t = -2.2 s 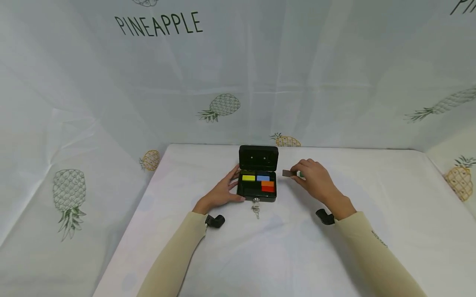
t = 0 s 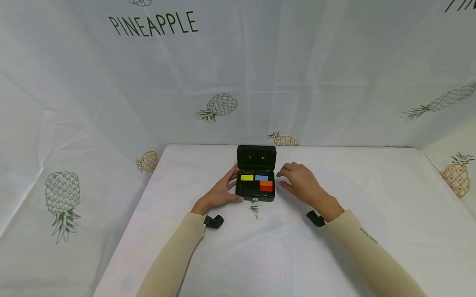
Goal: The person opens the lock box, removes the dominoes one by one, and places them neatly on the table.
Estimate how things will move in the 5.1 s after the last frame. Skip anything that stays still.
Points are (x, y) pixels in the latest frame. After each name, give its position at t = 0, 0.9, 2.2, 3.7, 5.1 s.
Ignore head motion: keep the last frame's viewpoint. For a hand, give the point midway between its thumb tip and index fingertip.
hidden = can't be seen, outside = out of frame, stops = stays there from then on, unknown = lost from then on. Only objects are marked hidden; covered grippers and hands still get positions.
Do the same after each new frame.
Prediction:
red domino: (266, 189) (264, 189) (264, 190) (288, 178) (306, 188)
right hand: (282, 183) (266, 190) (266, 192) (290, 181) (308, 190)

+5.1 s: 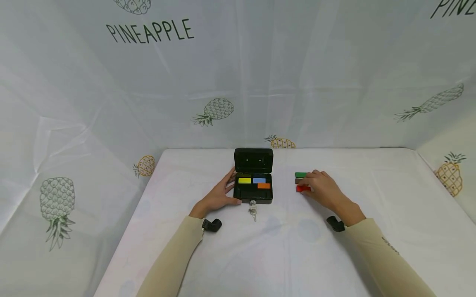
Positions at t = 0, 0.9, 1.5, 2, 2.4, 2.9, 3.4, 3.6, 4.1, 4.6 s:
right hand: (304, 191) (300, 188) (276, 186) (264, 188) (263, 188) (263, 187) (261, 189) (261, 190) (260, 191) (264, 186)

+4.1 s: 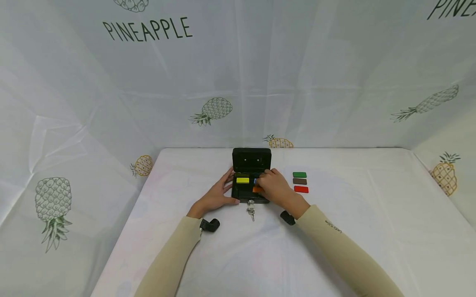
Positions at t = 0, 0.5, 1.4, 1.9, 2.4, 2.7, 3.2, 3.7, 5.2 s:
orange domino: (258, 190) (261, 184) (289, 183) (300, 188) (301, 193) stops
right hand: (258, 192) (262, 187) (293, 186) (301, 191) (306, 197) (306, 200) (306, 200) (293, 191) (260, 185)

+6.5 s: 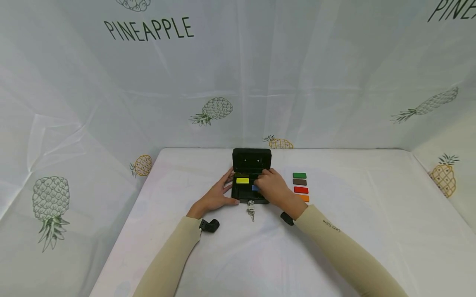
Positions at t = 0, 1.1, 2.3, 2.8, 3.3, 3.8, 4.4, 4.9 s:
blue domino: (257, 188) (277, 185) (301, 204) stops
right hand: (259, 190) (280, 189) (306, 207) (305, 208) (298, 200) (271, 190) (251, 187) (245, 185)

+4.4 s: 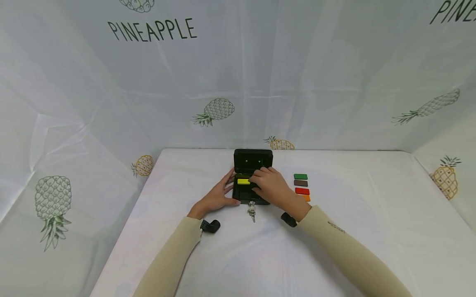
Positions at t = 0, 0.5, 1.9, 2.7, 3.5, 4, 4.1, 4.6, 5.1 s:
yellow domino: (244, 181) (244, 181) (244, 185) (251, 186) (278, 190) (292, 201) (295, 204) (300, 213) (302, 214)
right hand: (253, 187) (246, 185) (247, 188) (254, 188) (283, 195) (299, 207) (301, 210) (307, 219) (309, 220)

